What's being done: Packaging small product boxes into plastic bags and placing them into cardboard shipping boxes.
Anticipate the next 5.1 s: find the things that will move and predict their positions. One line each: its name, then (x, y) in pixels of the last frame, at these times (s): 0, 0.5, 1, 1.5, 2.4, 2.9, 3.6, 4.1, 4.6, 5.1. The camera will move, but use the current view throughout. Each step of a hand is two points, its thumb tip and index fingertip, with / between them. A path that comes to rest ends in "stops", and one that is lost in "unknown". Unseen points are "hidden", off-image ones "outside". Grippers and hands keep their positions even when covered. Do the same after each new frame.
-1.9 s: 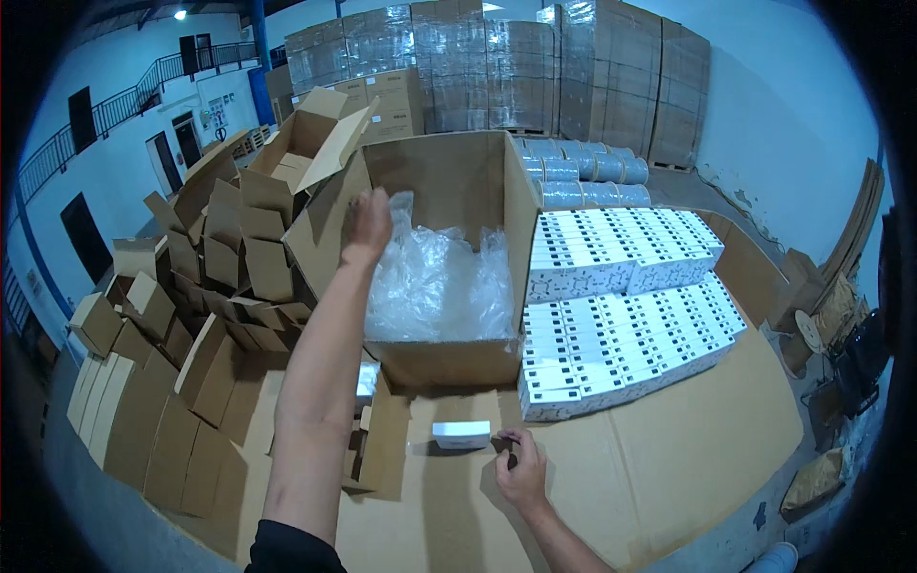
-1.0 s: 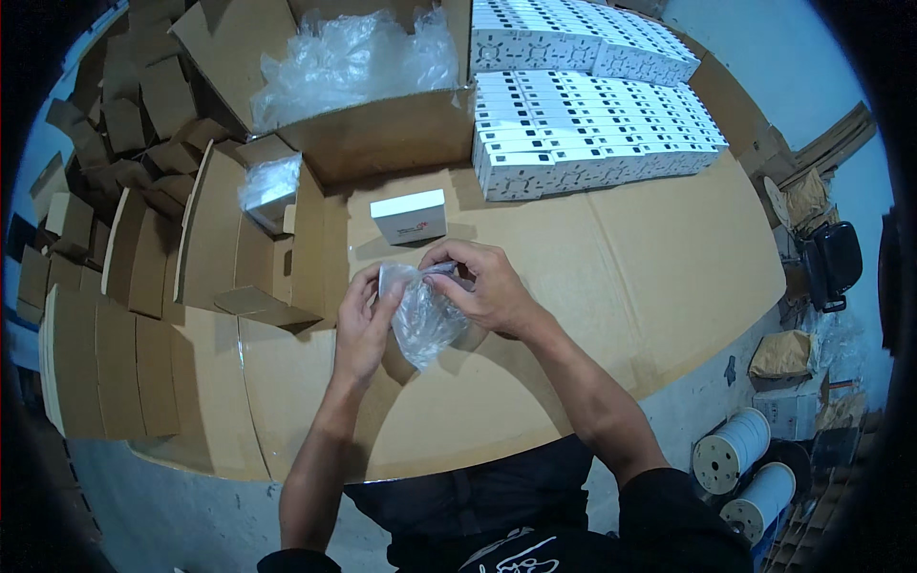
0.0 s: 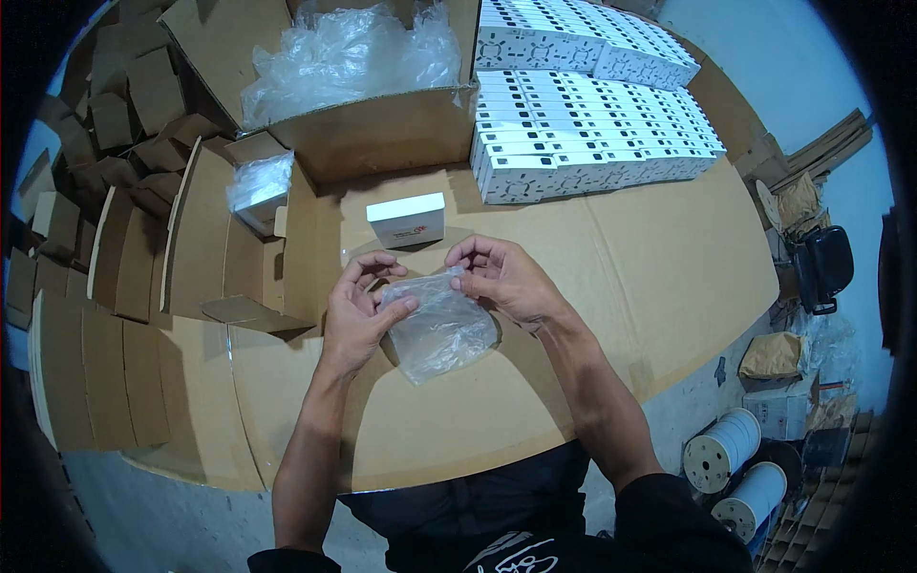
clear plastic bag: (437, 327) (436, 326) (433, 337) (427, 342) (429, 309) (411, 296) (408, 300) (413, 298) (414, 279) (420, 284)
left hand: (417, 302)/(394, 258) (412, 296)/(409, 273) (411, 290)/(404, 280) (390, 276)/(383, 266) (409, 287)/(405, 282) (367, 273)/(381, 279) (362, 278)/(377, 284) (362, 276)/(381, 278) (420, 299)/(404, 273) (433, 311)/(422, 282)
right hand: (450, 283)/(445, 268) (441, 301)/(440, 283) (455, 329)/(458, 316) (464, 309)/(458, 298) (449, 266)/(449, 277) (447, 262)/(442, 268) (437, 266)/(447, 279) (464, 247)/(447, 262) (456, 249)/(452, 266) (455, 263)/(451, 233)

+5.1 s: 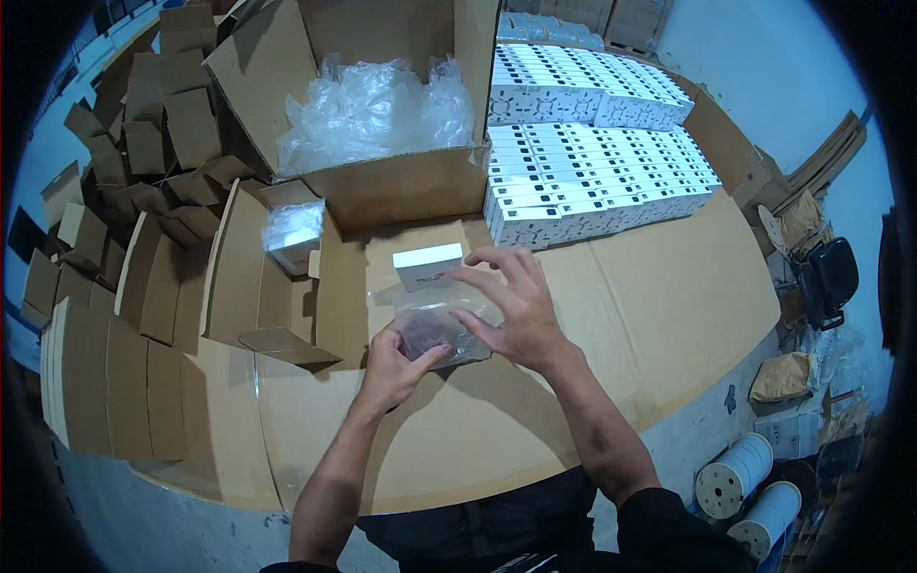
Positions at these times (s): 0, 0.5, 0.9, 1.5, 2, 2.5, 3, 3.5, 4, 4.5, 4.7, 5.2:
small white product box: (428, 266) (428, 266) (428, 266) (428, 265) (467, 213) (451, 244) (445, 283) (427, 298) (428, 296) (434, 281) (441, 288) (433, 289)
clear plastic bag: (437, 324) (435, 331) (443, 323) (439, 316) (437, 320) (430, 318) (435, 326) (425, 320) (426, 300) (426, 276) (432, 280) (423, 286)
left hand: (449, 349)/(438, 323) (449, 348)/(436, 316) (446, 356)/(429, 317) (446, 352)/(421, 306) (442, 351)/(418, 304) (439, 347)/(414, 304) (441, 347)/(416, 304) (419, 316)/(409, 298) (400, 289)/(401, 278) (381, 275)/(392, 264) (380, 274)/(397, 264) (376, 277)/(386, 266)
right hand: (469, 305)/(466, 278) (465, 343)/(461, 325) (461, 271)/(435, 240) (456, 269)/(449, 241) (505, 237)/(514, 227) (495, 253)/(506, 244) (483, 269)/(491, 259) (464, 277)/(464, 265) (456, 263)/(440, 261) (471, 251)/(449, 249) (469, 251)/(453, 240) (448, 297)/(442, 259)

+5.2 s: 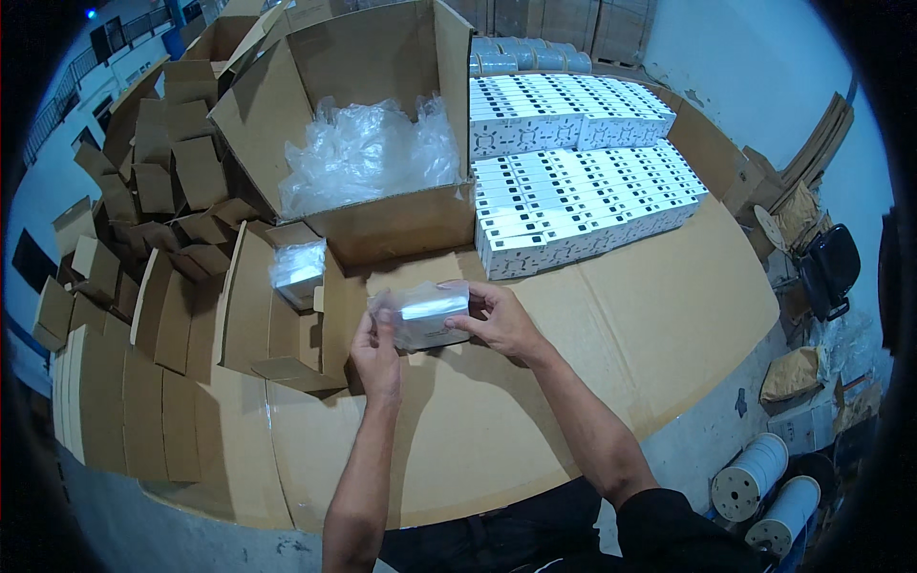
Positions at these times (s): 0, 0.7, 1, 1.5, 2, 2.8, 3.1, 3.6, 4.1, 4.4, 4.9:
small white product box: (431, 318) (434, 330) (435, 329) (440, 329) (431, 331) (326, 245) (303, 260) (307, 275) (305, 287) (309, 289) (298, 290)
clear plastic bag: (423, 315) (426, 326) (428, 326) (436, 326) (428, 330) (312, 247) (292, 260) (297, 276) (297, 285) stops
left hand: (379, 308)/(389, 298) (416, 321)/(412, 324) (413, 316)/(405, 318) (429, 331)/(417, 310) (435, 333)/(425, 309) (448, 417)/(417, 376) (450, 416)/(419, 375) (450, 415)/(418, 374) (450, 416)/(419, 375) (449, 415)/(419, 375) (440, 379)/(415, 340)
right hand: (447, 324)/(440, 289) (454, 313)/(455, 310) (455, 313)/(449, 289) (452, 328)/(438, 310) (451, 331)/(442, 304) (373, 246)/(365, 226) (338, 257)/(335, 238) (334, 265)/(334, 256) (325, 281)/(318, 272) (322, 283)/(324, 280) (409, 284)/(398, 260)

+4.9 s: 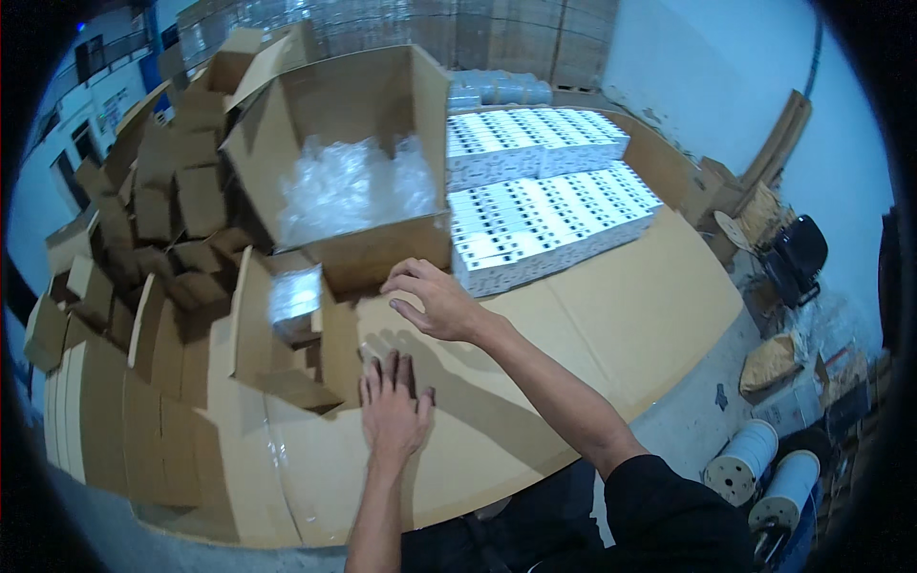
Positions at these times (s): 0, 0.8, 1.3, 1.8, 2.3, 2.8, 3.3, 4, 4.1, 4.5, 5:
small white product box: hidden (555, 162) (560, 173) (517, 217) (412, 301) stops
left hand: (428, 391)/(403, 358) (401, 326)/(393, 305) (403, 324)/(396, 303) (398, 312)/(393, 296) (376, 301)/(389, 298) (392, 326)/(381, 300) (397, 330)/(387, 309) (385, 311)/(367, 299) (381, 307)/(365, 296) (373, 214)/(365, 204) (368, 169)/(364, 166)
right hand: (397, 304)/(386, 283) (560, 173)/(557, 147) (568, 176)/(563, 161) (524, 232)/(518, 205) (429, 313)/(425, 293) (437, 316)/(442, 300) (440, 321)/(443, 296) (455, 335)/(457, 297) (453, 334)/(455, 296) (457, 338)/(457, 309) (456, 339)/(452, 312)

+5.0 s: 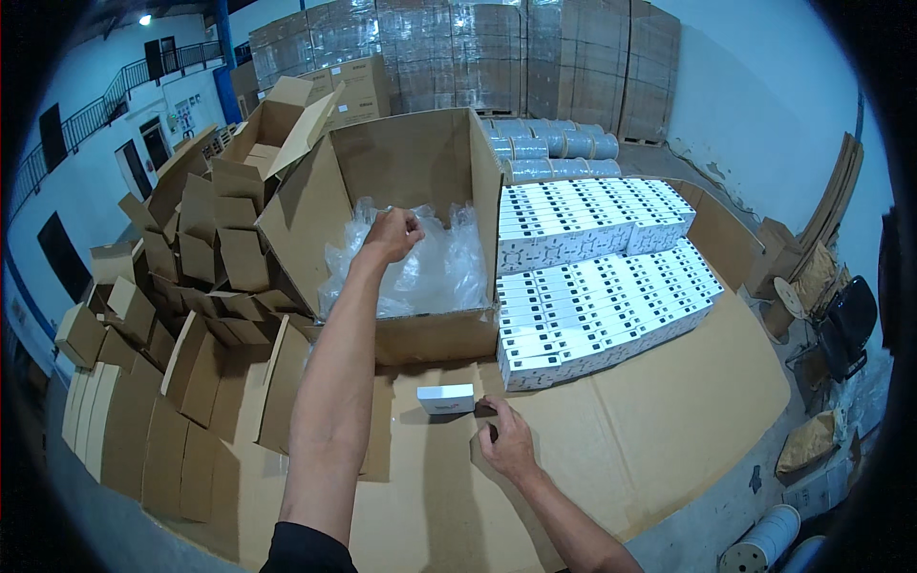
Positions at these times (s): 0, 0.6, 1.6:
left hand: (419, 240)/(416, 235) (391, 195)/(383, 198) (439, 223)/(440, 219)

